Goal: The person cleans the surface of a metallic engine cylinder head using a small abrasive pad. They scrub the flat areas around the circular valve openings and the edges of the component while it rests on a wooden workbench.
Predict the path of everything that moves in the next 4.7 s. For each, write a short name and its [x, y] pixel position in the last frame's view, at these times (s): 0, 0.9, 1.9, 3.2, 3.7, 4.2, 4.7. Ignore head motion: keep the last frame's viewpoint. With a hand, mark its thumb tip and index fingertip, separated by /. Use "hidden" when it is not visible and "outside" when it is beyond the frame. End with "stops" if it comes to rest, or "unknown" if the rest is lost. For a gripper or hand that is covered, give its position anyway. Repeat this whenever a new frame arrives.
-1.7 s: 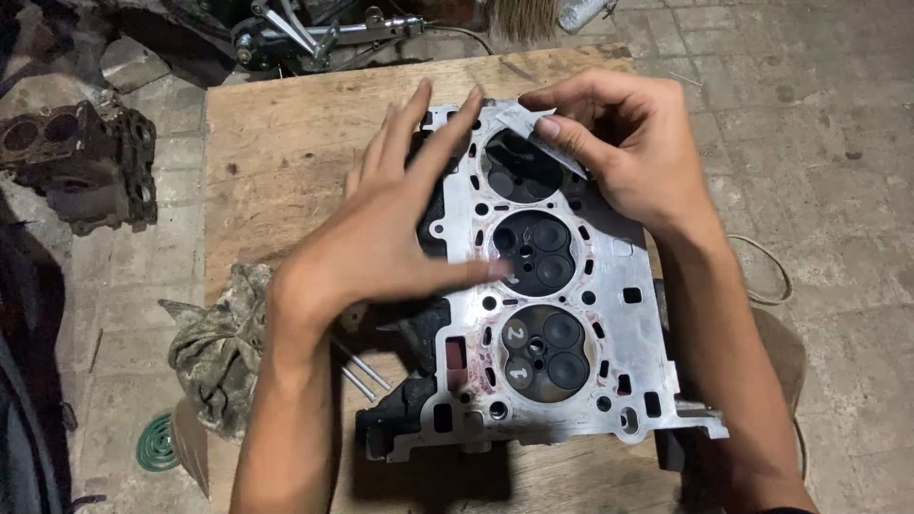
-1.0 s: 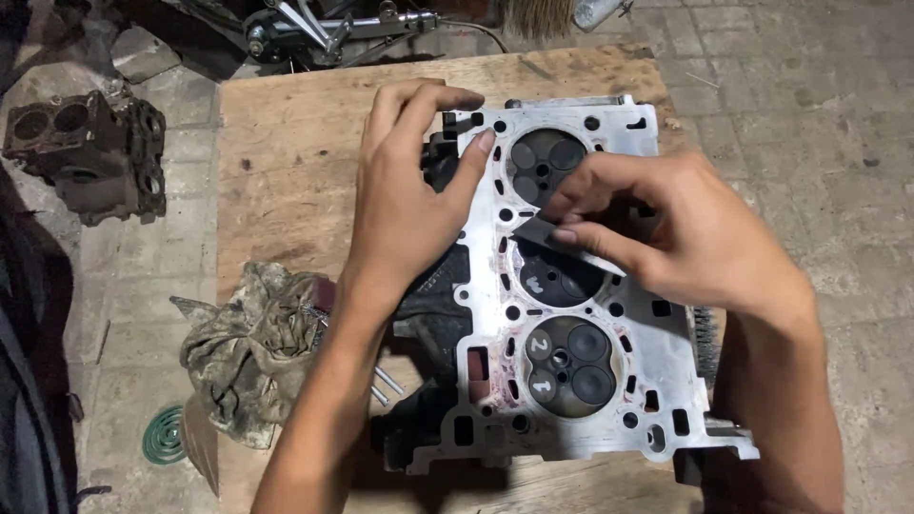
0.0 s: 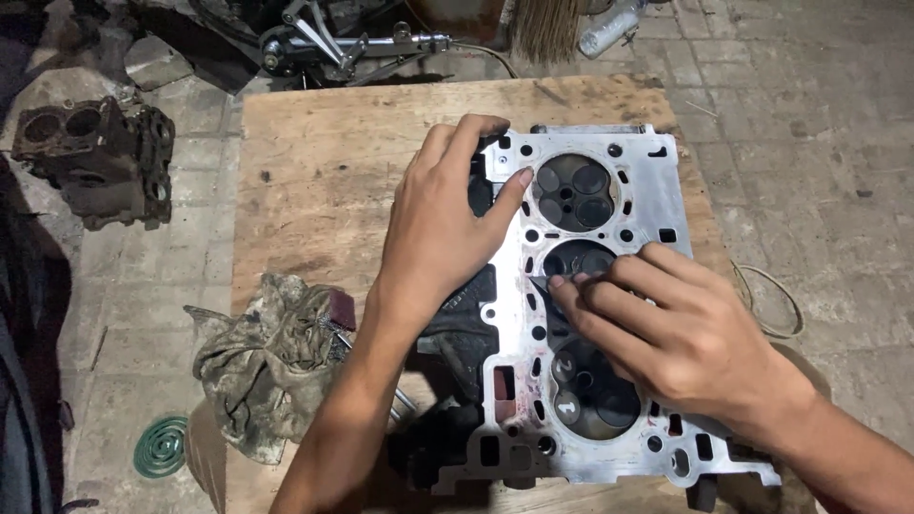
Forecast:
flat grey scraper blade: [543, 286] [544, 289] [547, 287] [558, 270] [553, 269] [556, 252] [555, 255]
right hand: [559, 295]/[587, 316] [561, 310]/[570, 311] [569, 315]/[565, 313] [572, 289]/[559, 259] [575, 294]/[561, 266] [576, 273]/[565, 249] [582, 277]/[565, 254]

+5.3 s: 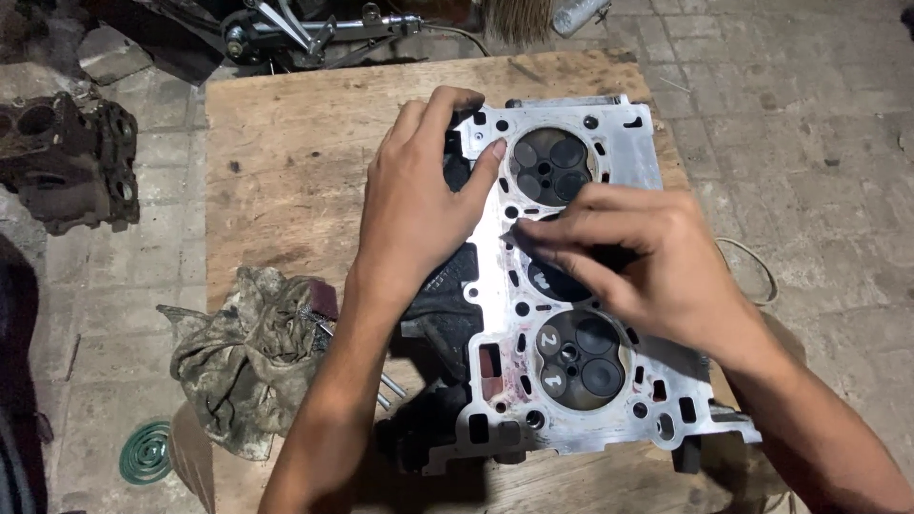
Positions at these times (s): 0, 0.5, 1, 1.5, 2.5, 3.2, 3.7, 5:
flat grey scraper blade: [524, 237] [519, 244] [521, 265] [742, 241] [693, 252] [694, 236] [685, 250] [513, 459]
left hand: [498, 142]/[477, 106] [497, 142]/[473, 105] [494, 139]/[473, 104] [467, 134]/[442, 91] [646, 467]/[703, 332] [830, 485]/[857, 349] [741, 447]/[793, 358] [360, 429]/[372, 422]
right hand: [541, 257]/[524, 236] [540, 263]/[524, 238] [554, 278]/[531, 263] [755, 221]/[751, 223] [709, 234]/[709, 244] [717, 239]/[721, 249] [717, 234]/[714, 243] [763, 467]/[718, 397]

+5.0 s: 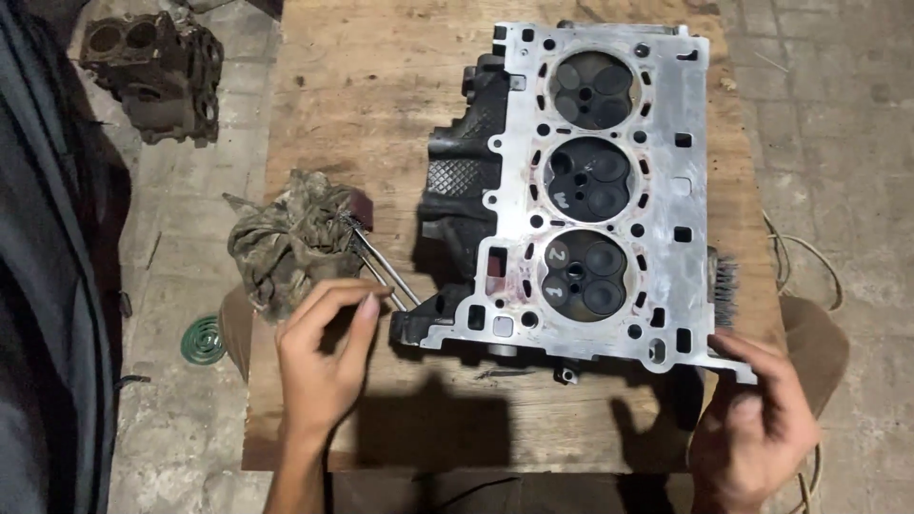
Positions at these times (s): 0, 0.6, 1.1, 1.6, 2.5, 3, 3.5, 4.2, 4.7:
small maroon abrasive pad: [361, 210] [352, 182] [697, 358] [709, 304] [698, 281] [688, 282] [689, 278] [695, 278] [697, 254]
left hand: [374, 299]/[385, 298] [344, 200]/[328, 184] [669, 382]/[676, 373] [601, 259]/[619, 196] [607, 256]/[609, 193] [605, 251]/[605, 190] [593, 255]/[594, 192] stops
right hand: [750, 401]/[724, 342] [740, 379]/[733, 344] [706, 355]/[703, 336] [781, 355]/[733, 304] [723, 312]/[718, 292] [706, 318]/[707, 293] [715, 300]/[700, 277] [716, 328]/[694, 290] [712, 292]/[697, 259]

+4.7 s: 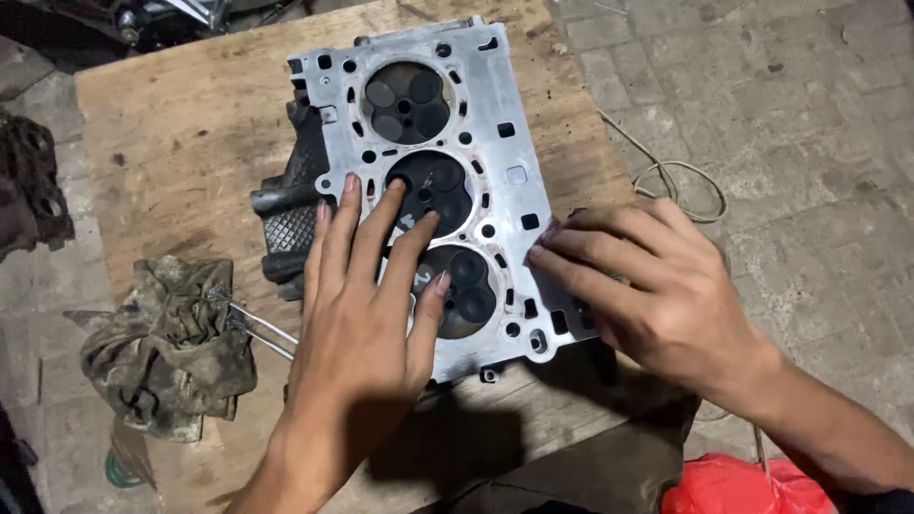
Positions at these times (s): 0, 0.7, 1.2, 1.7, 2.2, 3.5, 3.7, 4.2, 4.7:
small maroon abrasive pad: [544, 238] [512, 292] [512, 291] [510, 298] hidden [537, 315] [526, 330] [540, 298] [527, 324]
left hand: [442, 278]/[432, 215] [439, 280]/[428, 218] [436, 280]/[429, 218] [438, 280]/[432, 219] [438, 289]/[425, 245] [449, 300]/[406, 289] [444, 294]/[406, 289] [445, 293]/[411, 279] [442, 290]/[414, 278]
right hand: [553, 281]/[534, 251] [531, 325]/[509, 309] [524, 302]/[509, 309] [523, 322]/[508, 317] [536, 341]/[488, 335] [525, 353]/[520, 335] [515, 372]/[510, 373] [561, 365]/[524, 321] [541, 372]/[524, 356]

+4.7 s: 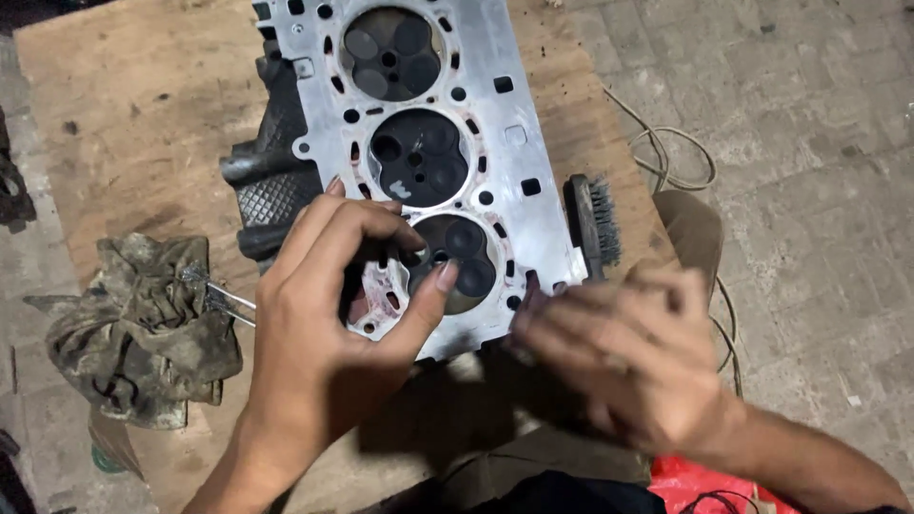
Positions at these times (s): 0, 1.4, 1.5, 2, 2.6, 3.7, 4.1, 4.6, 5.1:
small maroon abrasive pad: [533, 300] [582, 296] [605, 292] [648, 285] [650, 277] [656, 262] [603, 268] [605, 225] [598, 230]
right hand: [548, 350]/[529, 334] [551, 314]/[598, 271] [578, 305]/[628, 250] [619, 299]/[638, 295] [622, 292]/[650, 301] [645, 260]/[670, 252] [571, 284]/[624, 299] [576, 231]/[624, 250] [558, 229]/[626, 257]

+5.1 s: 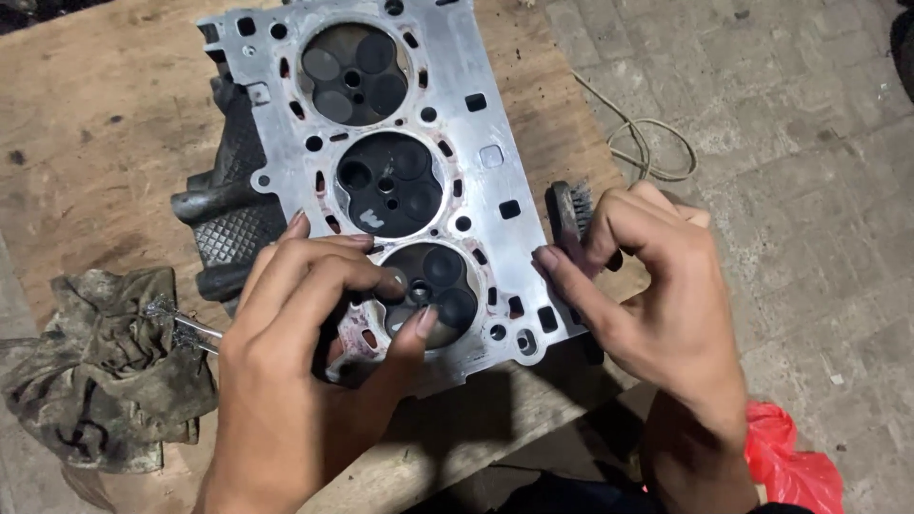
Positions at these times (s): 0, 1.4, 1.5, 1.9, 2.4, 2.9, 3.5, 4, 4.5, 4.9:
small maroon abrasive pad: [578, 254] [577, 269] [570, 244] [509, 277] [531, 343] [550, 326] [537, 352] [544, 329] [538, 377] [507, 397]
left hand: [426, 314]/[394, 292] [423, 313]/[389, 295] [424, 315]/[390, 298] [423, 311]/[386, 292] [423, 313]/[385, 294] [423, 313]/[384, 298] [423, 311]/[386, 292] [423, 311]/[390, 293] [424, 309]/[389, 295] [466, 411]/[485, 382]
right hand: [536, 252]/[608, 282] [547, 293]/[575, 271] [535, 255]/[584, 258] [521, 285]/[520, 267] [534, 363]/[532, 376] [558, 365]/[556, 346] [551, 370]/[549, 377] [576, 385]/[558, 346] [601, 418]/[535, 395] [555, 400]/[535, 358]

